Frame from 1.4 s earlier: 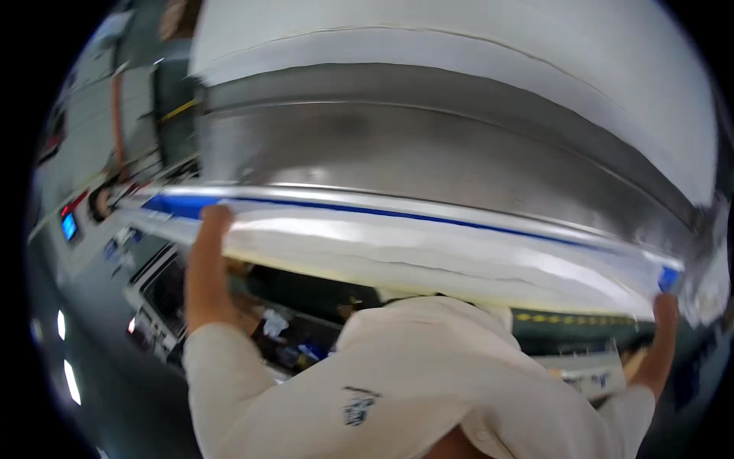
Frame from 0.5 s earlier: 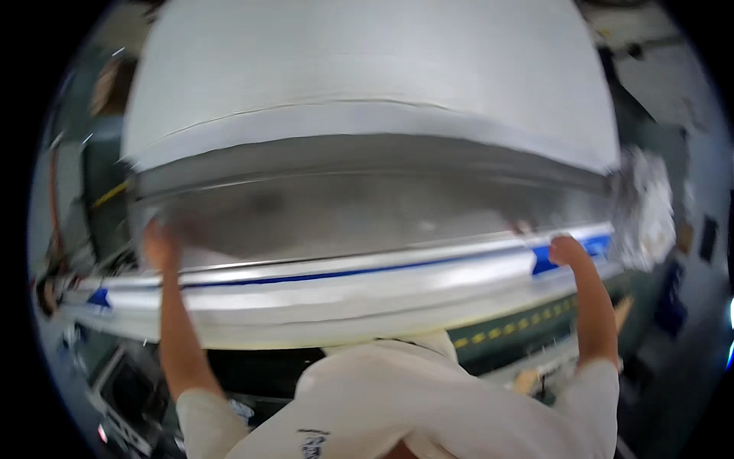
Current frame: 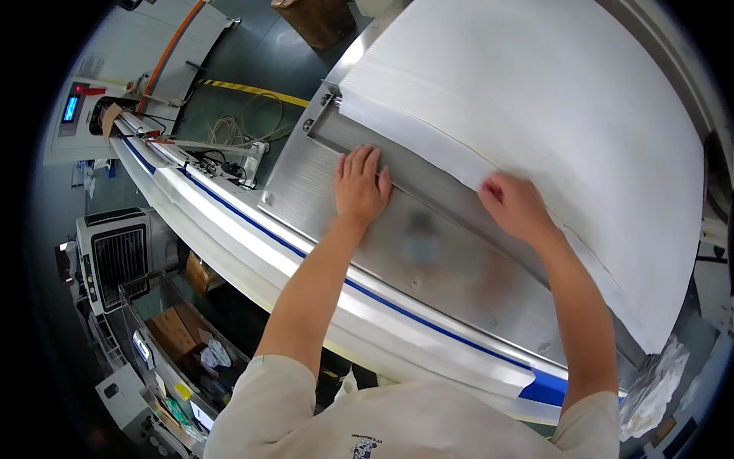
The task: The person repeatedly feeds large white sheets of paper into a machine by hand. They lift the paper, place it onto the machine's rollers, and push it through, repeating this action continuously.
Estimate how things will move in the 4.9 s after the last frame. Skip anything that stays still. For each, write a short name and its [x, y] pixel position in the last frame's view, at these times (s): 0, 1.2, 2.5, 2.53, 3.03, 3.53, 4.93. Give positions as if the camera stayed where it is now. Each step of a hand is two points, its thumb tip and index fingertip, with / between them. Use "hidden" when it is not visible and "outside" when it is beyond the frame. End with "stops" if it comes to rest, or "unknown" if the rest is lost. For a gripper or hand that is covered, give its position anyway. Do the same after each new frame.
bundle of white paper sheets: hidden [451, 157] [532, 264] [530, 266] [531, 265] [461, 347] [440, 350]
left hand: [384, 170]/[377, 151] [362, 107]/[361, 84] [301, 94]/[303, 93] [299, 95]/[302, 94] [289, 87]/[300, 84] [230, 222]/[239, 218] [288, 204]/[287, 193]
right hand: [487, 193]/[490, 193] [391, 80]/[396, 80] [643, 338]/[645, 338] [643, 342]/[644, 341] [653, 363]/[655, 353] [619, 409]/[619, 403] [585, 400]/[591, 393]

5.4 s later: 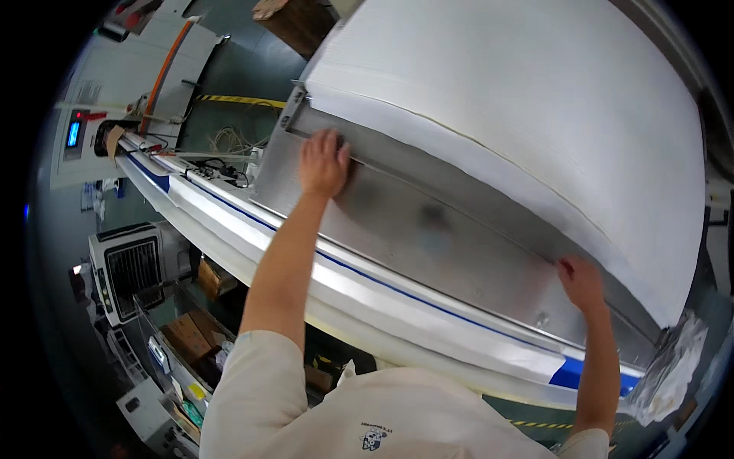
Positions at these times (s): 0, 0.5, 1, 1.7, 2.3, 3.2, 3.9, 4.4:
bundle of white paper sheets: hidden hidden hidden [437, 156] [506, 210] [517, 237] [449, 342] [423, 339]
left hand: [342, 147]/[332, 131] [354, 153]/[344, 135] [349, 147]/[338, 128] [333, 113]/[332, 96] [306, 108]/[309, 102] [272, 99]/[279, 94] [228, 241]/[231, 239] [233, 222]/[229, 221]
right hand: [561, 267]/[563, 263] [358, 80]/[366, 79] [357, 76]/[366, 76] [356, 82]/[362, 83] [633, 260]/[626, 278] [666, 335]/[668, 325] [624, 400]/[623, 395] [614, 397]/[614, 401]

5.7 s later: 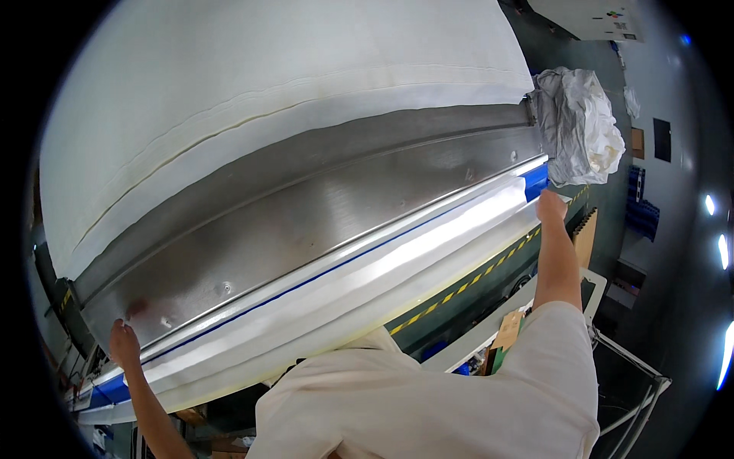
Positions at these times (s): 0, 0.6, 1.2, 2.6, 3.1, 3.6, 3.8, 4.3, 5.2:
bundle of white paper sheets: [344, 287] [305, 295] [237, 335] [93, 405] [93, 405] [93, 405] [93, 405] hidden hidden
bundle of white paper sheets: hidden hidden hidden hidden hidden hidden hidden [210, 154] [248, 169]
left hand: [124, 327]/[120, 322] [185, 300]/[181, 292] [322, 320]/[319, 300] [184, 318]/[175, 308] [117, 280]/[103, 274] [121, 277]/[108, 270] [117, 278]/[104, 271] [76, 263]/[63, 257] [81, 293]/[73, 267]
right hand: [541, 201]/[544, 200] [470, 214]/[472, 203] [371, 300]/[376, 282] [286, 294]/[292, 296] [129, 257]/[134, 245] [68, 239]/[72, 232] [68, 236]/[72, 228] [67, 233]/[71, 224] [168, 173]/[185, 171]

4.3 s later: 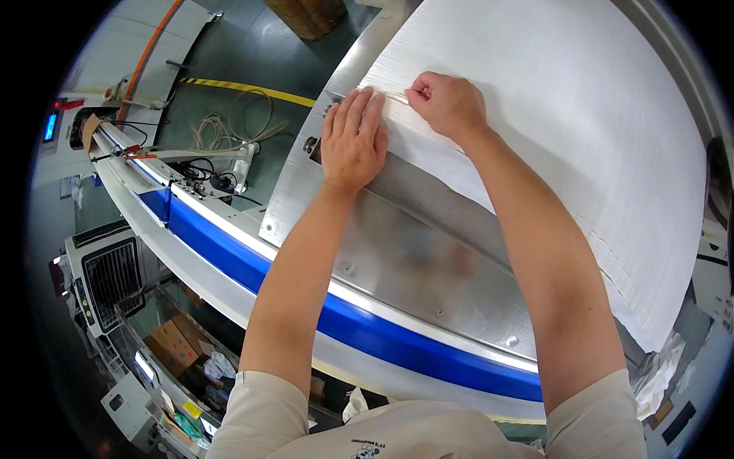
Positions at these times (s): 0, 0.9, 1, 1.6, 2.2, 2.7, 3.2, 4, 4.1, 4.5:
bundle of white paper sheets: [468, 176] [474, 214] [481, 219] [500, 256] [494, 259] [434, 338] [411, 349] [357, 313] stops
left hand: [380, 125]/[379, 96] [336, 147]/[364, 117] [337, 142]/[362, 114] [294, 101]/[292, 101] [313, 108]/[322, 103] [236, 247]/[246, 240] [251, 276]/[244, 271] [264, 229]/[262, 212] [300, 219]/[296, 200] [410, 201]/[402, 177]
right hand: [412, 93]/[419, 94] [565, 242]/[564, 250] [599, 273]/[595, 284] [646, 333]/[642, 336] [651, 365]/[653, 355] [619, 408]/[619, 401] [603, 412]/[603, 414] [584, 400]/[586, 398] [582, 392]/[584, 391] [559, 290]/[558, 285]

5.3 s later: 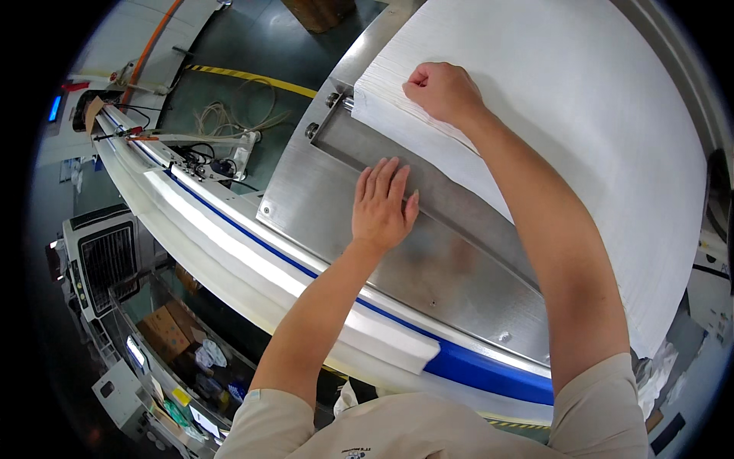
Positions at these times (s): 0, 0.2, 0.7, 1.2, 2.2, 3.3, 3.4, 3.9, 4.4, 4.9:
bundle of white paper sheets: hidden hidden [470, 169] [470, 167] [503, 202] [603, 303] [608, 300] [563, 399] [534, 390] hidden
left hand: [411, 194]/[407, 167] [389, 148]/[384, 117] [383, 117]/[386, 92] [385, 119]/[388, 98] [346, 138]/[364, 109] [293, 97]/[302, 91] [293, 93]/[306, 85] [274, 223]/[276, 204] [570, 407]/[618, 382] [378, 278]/[388, 263]
right hand: [412, 86]/[416, 86] [415, 86]/[420, 86] [419, 82]/[423, 84] [418, 84]/[423, 85] [514, 194]/[516, 208] [640, 362]/[640, 357] [644, 368]/[644, 361] [615, 402]/[620, 394] [470, 404]/[462, 369] outside

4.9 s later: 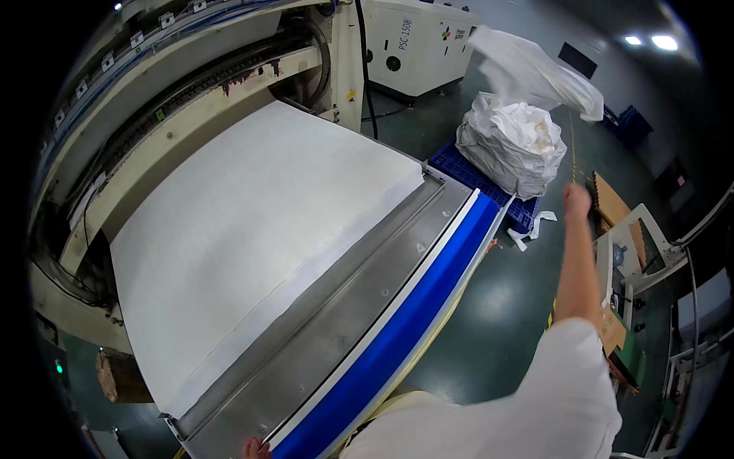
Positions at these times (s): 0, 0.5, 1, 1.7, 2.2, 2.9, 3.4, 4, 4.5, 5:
bundle of white paper sheets: [537, 71] [516, 114] hidden hidden hidden hidden hidden hidden hidden hidden
bundle of white paper sheets: hidden hidden hidden hidden hidden [205, 376] [205, 377] [245, 349] [300, 302] [298, 305]
left hand: [262, 445]/[258, 436] [332, 377]/[327, 373] [304, 413]/[300, 410] [219, 409]/[209, 406] [219, 411]/[207, 407] [183, 403]/[172, 398] [183, 405]/[172, 399] [185, 421]/[178, 407] [172, 425]/[171, 428] [170, 431]/[171, 429]
right hand: [564, 185]/[563, 187] [370, 344]/[369, 341] [333, 354]/[333, 352] [185, 384]/[188, 381] [171, 383]/[174, 380] [172, 381]/[173, 377] [170, 383]/[174, 380] [256, 315]/[272, 315] [381, 199]/[397, 198] [434, 179]/[431, 178]

